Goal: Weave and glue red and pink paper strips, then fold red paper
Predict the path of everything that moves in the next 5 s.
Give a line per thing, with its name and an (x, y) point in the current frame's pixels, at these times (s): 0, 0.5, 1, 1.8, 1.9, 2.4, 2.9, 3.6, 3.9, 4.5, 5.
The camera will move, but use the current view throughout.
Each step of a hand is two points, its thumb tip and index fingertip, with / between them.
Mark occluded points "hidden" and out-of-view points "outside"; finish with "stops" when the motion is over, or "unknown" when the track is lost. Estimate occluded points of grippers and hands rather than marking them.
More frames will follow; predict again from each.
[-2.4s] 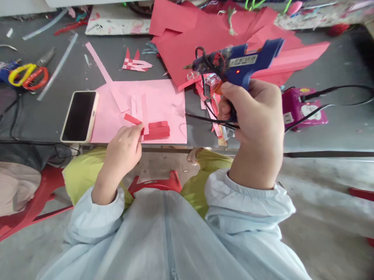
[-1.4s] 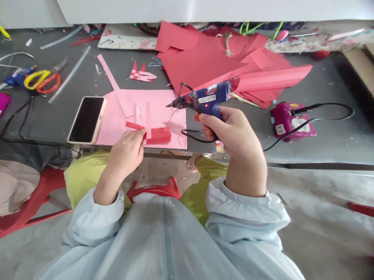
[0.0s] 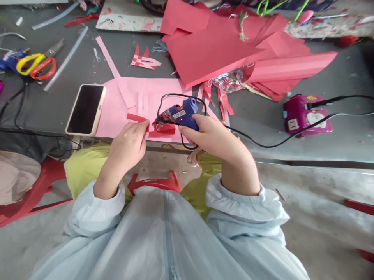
blue hot glue gun: (180, 116) (178, 117) (179, 117) (177, 118) (177, 116) (180, 116) (177, 117) (213, 95) (217, 93) (215, 94) (214, 95)
right hand: (180, 130)/(194, 133) (179, 131)/(194, 134) (179, 131)/(192, 135) (175, 130)/(186, 133) (176, 129)/(187, 133) (177, 128)/(188, 134) (176, 129)/(187, 134) (201, 111)/(211, 121) (202, 111)/(212, 119) (202, 111)/(211, 121) (201, 111)/(209, 121)

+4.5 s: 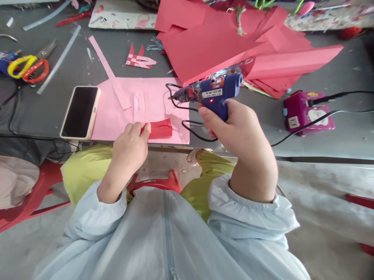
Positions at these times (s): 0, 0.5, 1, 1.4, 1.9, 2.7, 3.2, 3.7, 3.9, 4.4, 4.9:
blue hot glue gun: (212, 94) (210, 95) (210, 95) (210, 96) (207, 97) (207, 97) (211, 93) (208, 89) (207, 89) (208, 90) (190, 106)
left hand: (143, 138)/(149, 127) (142, 137)/(152, 127) (143, 138)/(157, 124) (143, 138)/(148, 125) (140, 138)/(148, 129) (140, 135)/(148, 131) (129, 133)/(141, 123) (128, 102)/(138, 90) (131, 94)/(143, 86) (133, 90)/(140, 81) (122, 148)/(129, 140)
right hand: (199, 112)/(208, 121) (198, 112)/(207, 122) (198, 112)/(214, 121) (197, 112)/(214, 122) (194, 113)/(211, 122) (194, 113)/(213, 122) (197, 111)/(215, 121) (193, 107)/(210, 117) (193, 106)/(209, 115) (193, 108)/(211, 118) (181, 120)/(204, 128)

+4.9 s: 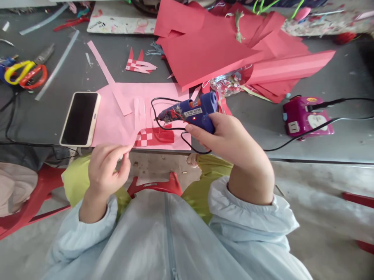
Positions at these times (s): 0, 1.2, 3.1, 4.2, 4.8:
blue hot glue gun: (193, 114) (175, 125) (175, 123) (183, 118) (192, 113)
left hand: (124, 156)/(132, 148) (123, 167)/(127, 163) unknown
right hand: (184, 127)/(207, 135) (171, 135)/(193, 139) (170, 134)/(192, 138) (176, 129)/(197, 136) (179, 125)/(202, 132)

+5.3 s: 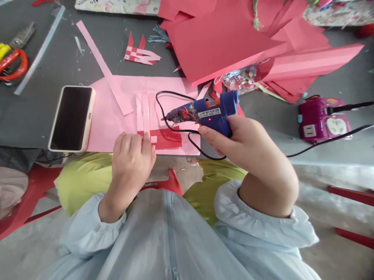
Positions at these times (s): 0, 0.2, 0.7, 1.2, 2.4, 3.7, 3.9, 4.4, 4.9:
blue hot glue gun: (209, 114) (209, 114) (210, 114) (211, 113) (210, 113) (281, 109) (259, 121) (234, 122) (233, 123)
left hand: (152, 148)/(149, 135) (153, 149)/(149, 135) (152, 148)/(151, 135) (151, 146)/(148, 135) (150, 147)/(148, 134) (149, 144)/(144, 130) stops
right hand: (194, 129)/(212, 137) (196, 129)/(210, 135) (198, 129)/(218, 138) (198, 129)/(217, 138) (199, 128)/(220, 137) (296, 136)/(283, 130) (277, 140)/(274, 126) (249, 139)/(249, 133) (242, 139)/(246, 138)

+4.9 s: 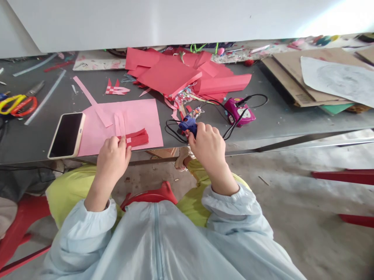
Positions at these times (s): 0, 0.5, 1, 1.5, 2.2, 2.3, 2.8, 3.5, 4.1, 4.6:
woven red and pink paper strips: (127, 135) (127, 136) (128, 139) (129, 140) (126, 129) (124, 126) (123, 126) (121, 128) (125, 127) (126, 129)
left hand: (129, 147)/(124, 137) (128, 146)/(125, 140) (115, 150)/(115, 143) (124, 147)/(123, 141) (121, 133)/(112, 120) (120, 129)/(112, 116) (123, 130)/(119, 129) (120, 132)/(118, 134) (123, 130)/(122, 133) (123, 132)/(121, 134)
right hand: (191, 133)/(196, 133) (182, 129)/(183, 126) (143, 133)/(142, 134) (141, 140)/(142, 137) (132, 132)/(137, 127) (127, 128)/(134, 125) (117, 129)/(132, 132) (116, 130)/(133, 133) (117, 130)/(137, 131) (126, 128)/(139, 133)

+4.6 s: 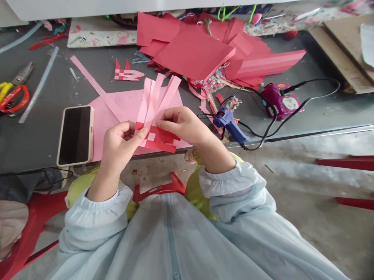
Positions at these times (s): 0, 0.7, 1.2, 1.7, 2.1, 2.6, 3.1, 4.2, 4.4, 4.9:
woven red and pink paper strips: (152, 126) (153, 125) (153, 126) (154, 126) (144, 124) (145, 125) (136, 122) (136, 119) (131, 116) (129, 114)
left hand: (149, 130)/(144, 132) (150, 129)/(144, 132) (151, 130)/(144, 133) (150, 131)/(145, 132) (140, 127)/(135, 128) (141, 128)/(136, 128) (133, 122)/(127, 125) (134, 123)/(128, 127) (127, 119)/(122, 124) (125, 117)/(123, 123)
right hand: (151, 124)/(169, 130) (153, 137)/(164, 133) (151, 131)/(158, 132) (146, 133)/(161, 133) (159, 126)/(160, 129) (151, 134)/(160, 135) (161, 130)/(167, 133) (163, 104)/(166, 112) (178, 90)/(173, 102) (157, 126)/(160, 128)

